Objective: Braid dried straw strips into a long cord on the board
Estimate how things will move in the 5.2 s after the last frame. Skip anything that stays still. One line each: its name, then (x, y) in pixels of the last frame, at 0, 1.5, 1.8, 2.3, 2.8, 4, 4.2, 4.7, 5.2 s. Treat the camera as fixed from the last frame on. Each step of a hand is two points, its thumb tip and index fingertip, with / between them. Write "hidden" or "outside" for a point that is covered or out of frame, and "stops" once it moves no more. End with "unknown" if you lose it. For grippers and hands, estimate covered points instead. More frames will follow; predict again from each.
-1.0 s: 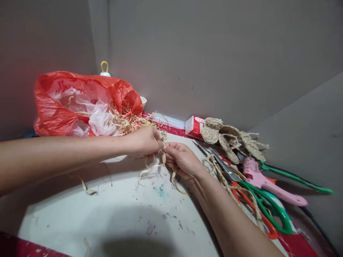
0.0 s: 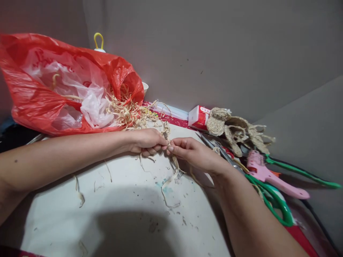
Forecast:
braided straw cord: (169, 145) (165, 147) (168, 144) (165, 139) (165, 141) (165, 139) (166, 140) (166, 145) (166, 146)
left hand: (168, 146)/(165, 149) (167, 143)/(164, 147) (167, 141)/(165, 145) (170, 143)/(164, 147) (163, 145)/(161, 151) (162, 129)/(163, 134) (163, 139)/(163, 146) (165, 145)/(166, 154) (166, 147)/(165, 154)
right hand: (166, 150)/(169, 155) (163, 162)/(158, 163) (135, 225)/(141, 229) (163, 136)/(166, 149) (162, 141)/(173, 152) (163, 140)/(167, 144) (163, 142)/(165, 147) (165, 146)/(166, 154) (163, 150)/(164, 158)

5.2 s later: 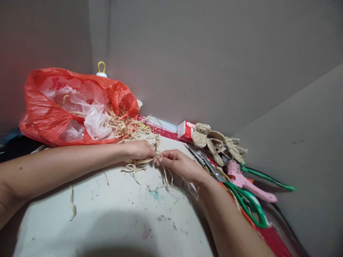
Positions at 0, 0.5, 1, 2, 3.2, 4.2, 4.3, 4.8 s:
braided straw cord: (159, 156) (158, 156) (158, 153) (160, 150) (156, 152) (173, 151) (172, 151) (165, 154)
left hand: (158, 158)/(157, 163) (157, 157)/(155, 162) (160, 156)/(156, 159) (163, 158)/(159, 160) (156, 165)/(161, 164) (145, 119)/(147, 120) (159, 125)/(160, 124) (163, 155)/(163, 163)
right hand: (156, 160)/(157, 167) (160, 160)/(161, 168) (155, 161)/(153, 170) (157, 148)/(160, 161) (152, 152)/(158, 164) (175, 150)/(178, 155) (173, 151)/(175, 156) (164, 155)/(166, 162)

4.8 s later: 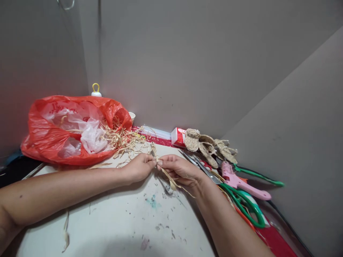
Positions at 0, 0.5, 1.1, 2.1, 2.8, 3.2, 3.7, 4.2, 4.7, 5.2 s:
braided straw cord: (158, 162) (156, 164) (156, 165) (157, 165) (154, 161) (155, 162) (151, 163) (149, 161) (153, 162) (153, 164)
left hand: (157, 163)/(157, 171) (154, 168)/(155, 171) (155, 168)/(153, 171) (157, 167)/(154, 171) (158, 168)/(156, 173) (158, 169)/(156, 173) (150, 167)/(152, 171) (150, 170)/(153, 169) (151, 161)/(150, 168) (142, 152)/(140, 160)
right hand: (157, 163)/(160, 170) (155, 169)/(157, 175) (159, 168)/(161, 177) (130, 224)/(135, 231) (151, 159)/(156, 172) (153, 160)/(158, 172) (149, 164)/(155, 172) (144, 161)/(149, 170) (151, 162)/(156, 167) (151, 170)/(153, 174)

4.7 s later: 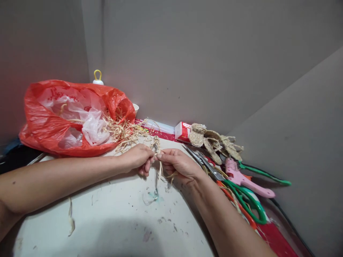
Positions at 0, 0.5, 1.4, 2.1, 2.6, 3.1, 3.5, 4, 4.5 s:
braided straw cord: (158, 156) (157, 158) (163, 162) (162, 163) (163, 163) (164, 162) (165, 161) (165, 160) (163, 162)
left hand: (154, 155)/(153, 162) (146, 145)/(143, 153) (163, 161)/(161, 170) (164, 165)/(162, 171) (163, 164)/(158, 166) (168, 160)/(160, 166) (165, 162)/(163, 168) (171, 163)/(163, 169) (169, 169)/(164, 172)
right hand: (155, 156)/(160, 161) (155, 163)/(157, 168) (161, 167)/(163, 172) (162, 168)/(164, 176) (162, 169)/(163, 180) (165, 171)/(162, 178) (155, 197)/(149, 199) (166, 156)/(166, 167) (159, 161)/(166, 172)

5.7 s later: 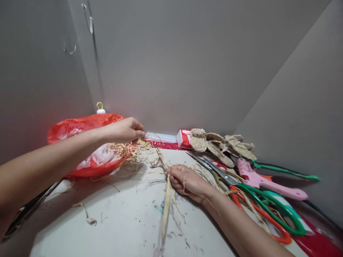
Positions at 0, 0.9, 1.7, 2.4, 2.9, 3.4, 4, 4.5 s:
tangled bunch of straw strips: (129, 150) (130, 142) (131, 157) (130, 145) (126, 147) (130, 150) (127, 147) (124, 153)
left hand: (144, 137)/(141, 141) (123, 129)/(131, 122) (124, 135)/(130, 135) (132, 134)/(132, 138) (112, 126)/(117, 122) (126, 144)/(132, 145) (127, 127)/(129, 130) (130, 147)/(131, 151)

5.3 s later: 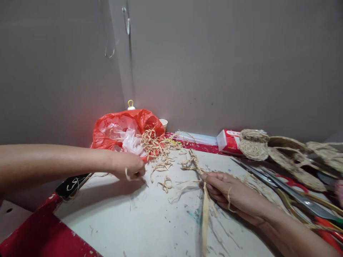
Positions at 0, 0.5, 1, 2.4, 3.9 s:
long loose straw strip: (128, 175) (137, 209) stops
short loose straw strip: (142, 178) (144, 180) (151, 163) (154, 184) (160, 167)
left hand: (131, 181)/(131, 186) (142, 171)/(140, 175) (158, 148)/(161, 152) (181, 160)/(169, 167) (166, 165)/(163, 162)

